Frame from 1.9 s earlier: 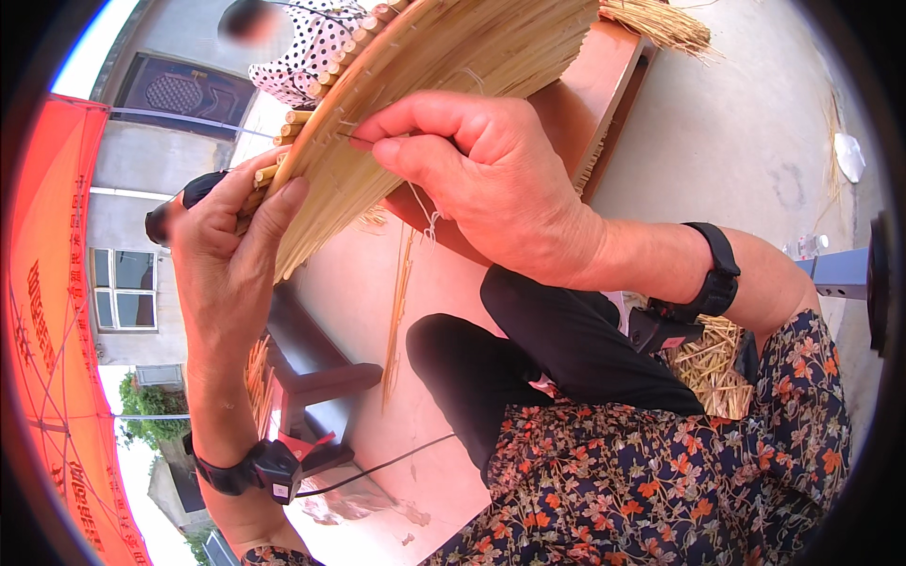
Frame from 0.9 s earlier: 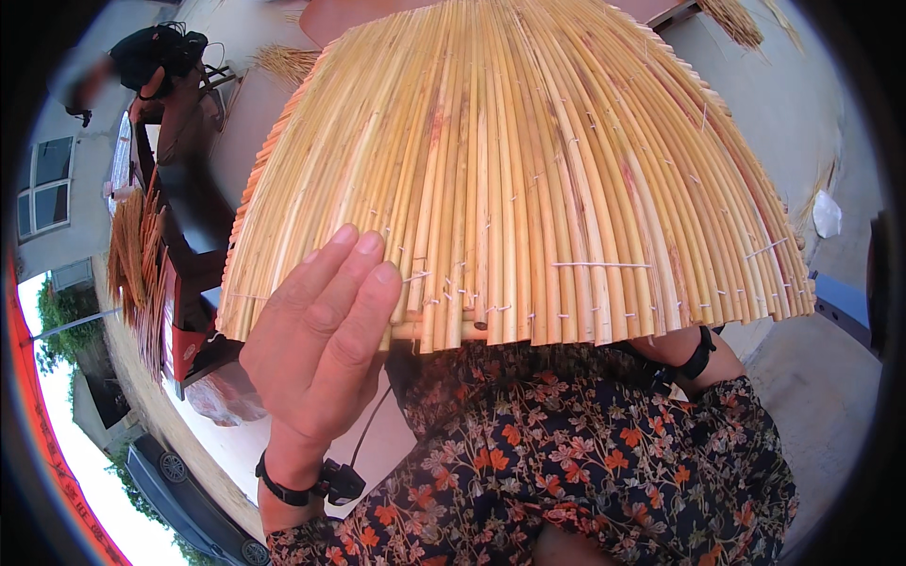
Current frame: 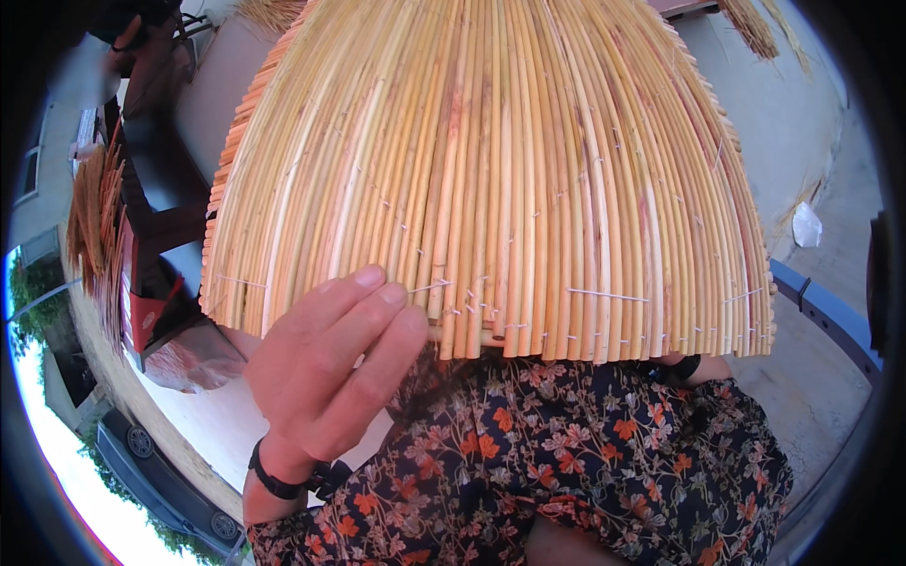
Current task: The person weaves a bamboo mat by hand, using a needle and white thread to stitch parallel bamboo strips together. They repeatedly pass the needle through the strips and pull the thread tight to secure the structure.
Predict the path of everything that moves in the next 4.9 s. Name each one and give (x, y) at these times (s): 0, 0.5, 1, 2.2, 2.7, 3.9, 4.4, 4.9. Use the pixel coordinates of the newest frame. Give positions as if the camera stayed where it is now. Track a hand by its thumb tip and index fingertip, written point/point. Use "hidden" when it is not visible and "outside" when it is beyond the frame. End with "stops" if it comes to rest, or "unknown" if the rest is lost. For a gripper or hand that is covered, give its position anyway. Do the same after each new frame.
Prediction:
bamboo mat: (484, 163) (485, 171) (481, 165) (486, 128) (479, 112) (457, 122) (455, 115) (450, 120)
needle with white thread: hidden hidden hidden (446, 261) (464, 235) (373, 81) (462, 132) (493, 217)
left hand: (396, 342)/(412, 313) (410, 356)/(431, 334) (404, 350)/(424, 332) (415, 312)/(432, 283) (440, 249)/(437, 230) (450, 267)/(452, 209) (426, 239)/(443, 199) (435, 239)/(454, 200)
right hand: (443, 196)/(431, 197) (446, 200)/(434, 200) (480, 226)/(464, 224) (516, 278)/(487, 273) (573, 326)/(558, 287) outside (489, 122)/(492, 119) (521, 226)/(517, 214)

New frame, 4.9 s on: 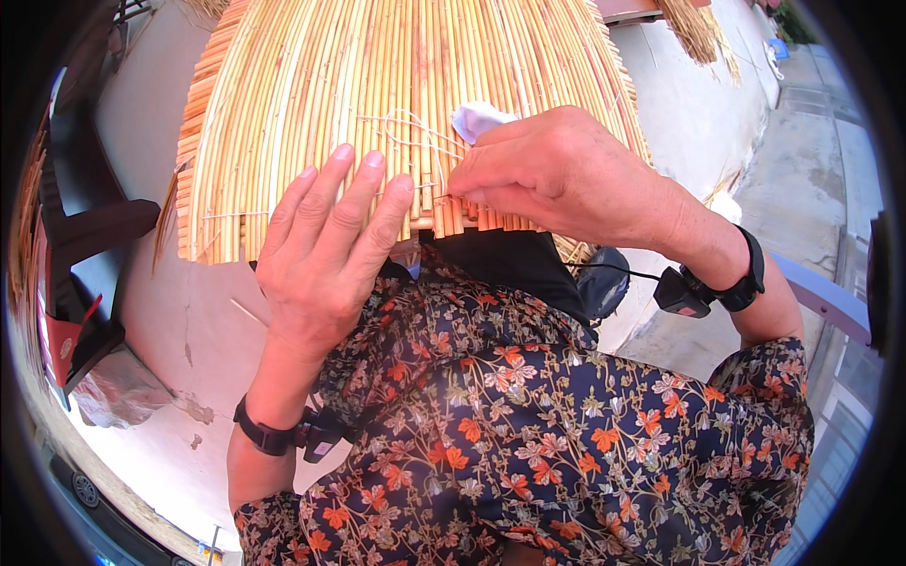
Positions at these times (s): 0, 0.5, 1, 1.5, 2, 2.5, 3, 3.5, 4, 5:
bamboo mat: (403, 92) (398, 96) (397, 95) (399, 94) (391, 87) outside hidden hidden outside (573, 55)
needle with white thread: (444, 194) (438, 200) (434, 199) (432, 197) (395, 134) outside outside outside hidden (469, 115)
left hand: (377, 222)/(401, 178) (375, 220)/(400, 181) (377, 224)/(401, 181) (375, 221)/(400, 181) (388, 228)/(399, 187) (337, 46)/outside unknown
right hand: (476, 202)/(470, 191) (475, 202)/(481, 198) (477, 203)/(483, 201) (477, 199)/(492, 188) (453, 220)/(451, 198) outside unknown

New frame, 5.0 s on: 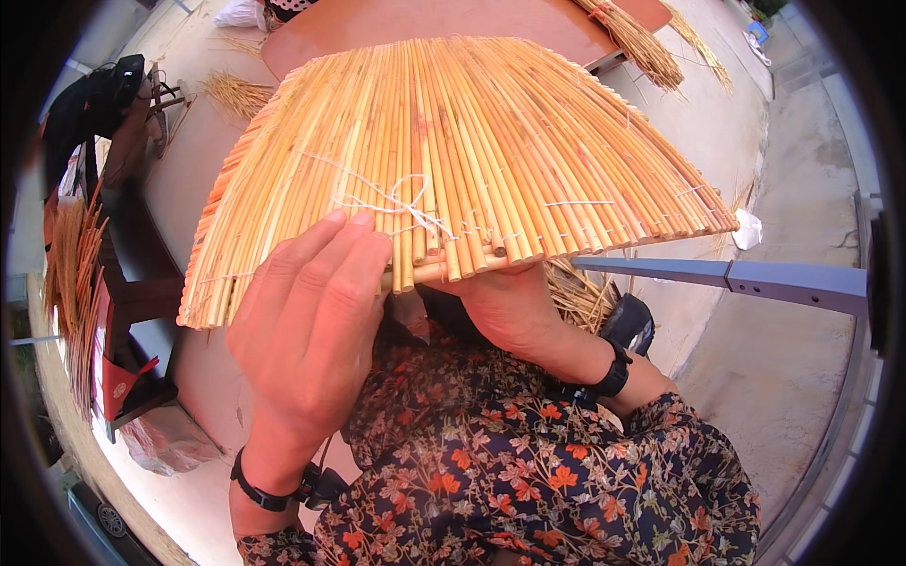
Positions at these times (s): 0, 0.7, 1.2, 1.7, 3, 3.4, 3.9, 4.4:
bamboo mat: (446, 141) (474, 134) (474, 151) (476, 155) (450, 200) (463, 200) (461, 206) (451, 198)
needle with white thread: (411, 205) (407, 240) (426, 258) hidden hidden hidden hidden hidden
left hand: (365, 281)/(373, 233) (391, 289)/(416, 232) (399, 292)/(425, 245) (398, 291)/(428, 247) (434, 343)/(465, 311) (456, 327)/(484, 296) (464, 322)/(502, 286) (476, 318)/(492, 293)
right hand: (421, 277)/(424, 228) (472, 271)/(472, 250) (529, 238)/(493, 218) (578, 225)/(551, 205) (539, 263)/(503, 244) (535, 258)/(501, 240) (511, 274)/(491, 253) (507, 275)/(494, 255)

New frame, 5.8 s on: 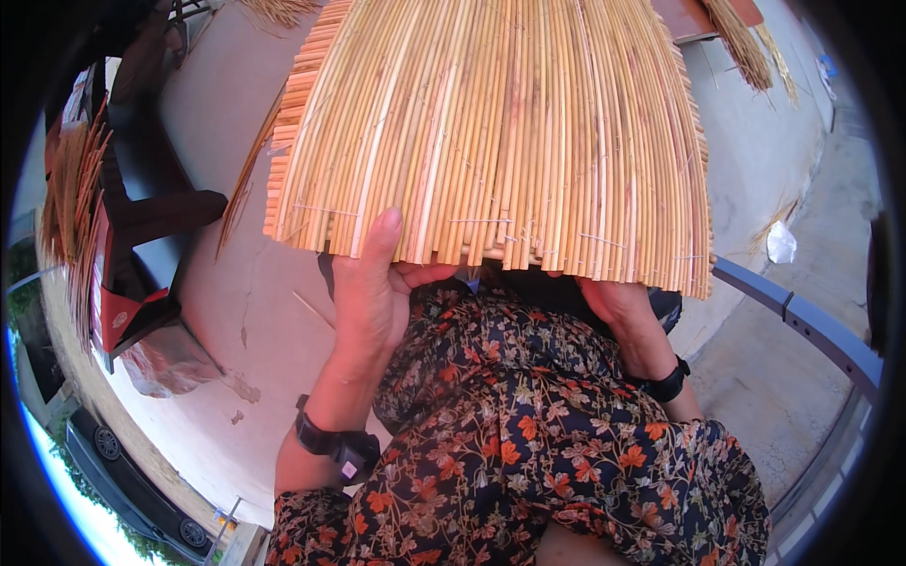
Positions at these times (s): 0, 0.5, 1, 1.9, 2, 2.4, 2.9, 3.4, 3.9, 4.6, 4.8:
bamboo mat: (495, 113) (504, 117) (520, 120) (514, 105) (513, 104) (502, 100) (542, 148) (538, 144) (525, 140) (651, 37) hidden
needle with white thread: hidden hidden hidden hidden hidden (578, 272) hidden hidden hidden (608, 222) (628, 169)
left hand: (392, 211)/(405, 191) (437, 224)/(438, 197) (475, 231)/(477, 209) (442, 256)/(456, 225) (449, 256)/(462, 226) (442, 239)/(461, 206) (452, 267)/(475, 235) (470, 265)/(500, 226) (480, 252)/(504, 220) (435, 114)/(506, 38) unknown
right hand: (599, 238)/(577, 216) (587, 234)/(563, 215) (595, 218)/(558, 208) (596, 217)/(562, 214) (598, 215)/(564, 212) (595, 266)/(584, 264) (625, 266)/(590, 241) (608, 243)/(582, 237) (604, 229)/(576, 222) (629, 256)/(608, 235) (664, 202)/(656, 101)

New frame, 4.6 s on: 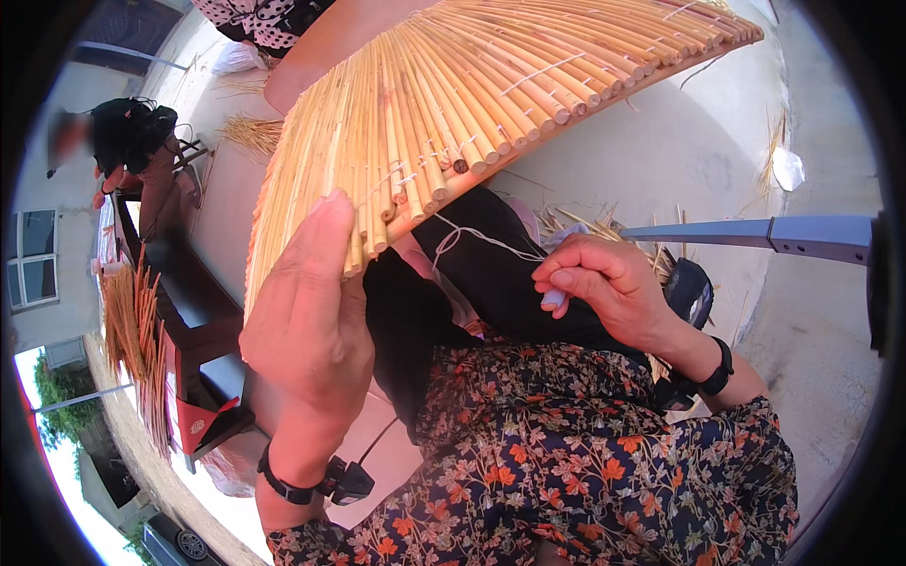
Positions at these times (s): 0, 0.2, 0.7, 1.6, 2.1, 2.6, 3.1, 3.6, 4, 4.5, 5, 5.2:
bamboo mat: (446, 106) (305, 34) (262, 37) (273, 17) (266, 14) (276, 4) (409, 67) (469, 177) (476, 192) (486, 195) (477, 201) (474, 207)
needle with white thread: (527, 256) (473, 222) (248, 226) (178, 120) (175, 104) (181, 110) (391, 297) hidden hidden hidden hidden hidden
left hand: (334, 249)/(336, 196) (204, 218)/(182, 166) (139, 231)/(127, 186) (131, 214)/(120, 159) (125, 202)/(118, 152) (132, 207)/(121, 157) (288, 313)/(271, 250) (412, 355)/(421, 314) (446, 367)/(465, 329) (441, 366)/(456, 329) (442, 361)/(447, 338) (446, 426)/(429, 398)
right hand: (556, 276)/(533, 266) (519, 229)/(478, 152) (313, 231)/(321, 234) (217, 129)/(197, 138) (215, 110)/(193, 121) (223, 108)/(204, 127) (388, 262)/(349, 260) (501, 338)/(478, 326) (545, 353)/(523, 338) (588, 342)/(571, 328) (579, 343)/(562, 330) (574, 345)/(559, 335)

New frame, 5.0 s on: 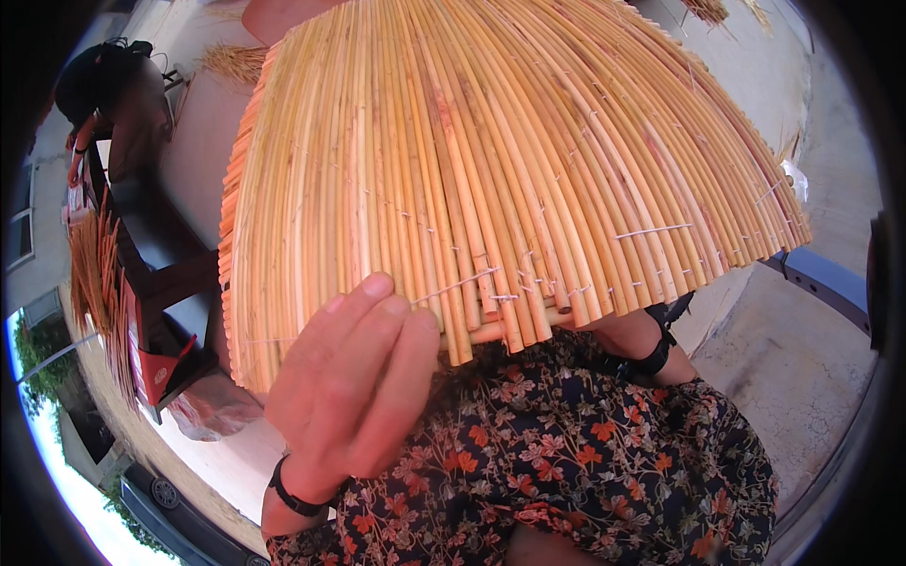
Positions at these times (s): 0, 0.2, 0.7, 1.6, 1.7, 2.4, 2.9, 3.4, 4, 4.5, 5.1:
bamboo mat: (474, 156) (461, 157) (416, 166) (397, 153) (388, 154) (391, 158) (389, 149) (390, 151) (393, 147) (388, 148) (381, 144)
left hand: (411, 339)/(420, 317) (410, 407)/(393, 379) (354, 281)/(387, 260) (345, 282)/(422, 283) (340, 284)/(419, 280) (335, 282)/(401, 256) (382, 275)/(407, 260) (392, 278)/(414, 259) (397, 267)/(423, 257) (373, 266)/(418, 250) (328, 275)/(361, 236)
right hand: (556, 319)/(540, 301) (551, 320)/(535, 304) (492, 362)/(460, 337) (422, 241)/(398, 246) (406, 238)/(387, 244) (398, 247)/(394, 249) (403, 239)/(393, 246) (407, 246)/(395, 254) (409, 247)/(391, 253) (412, 244)/(391, 252) (415, 246)/(379, 255)

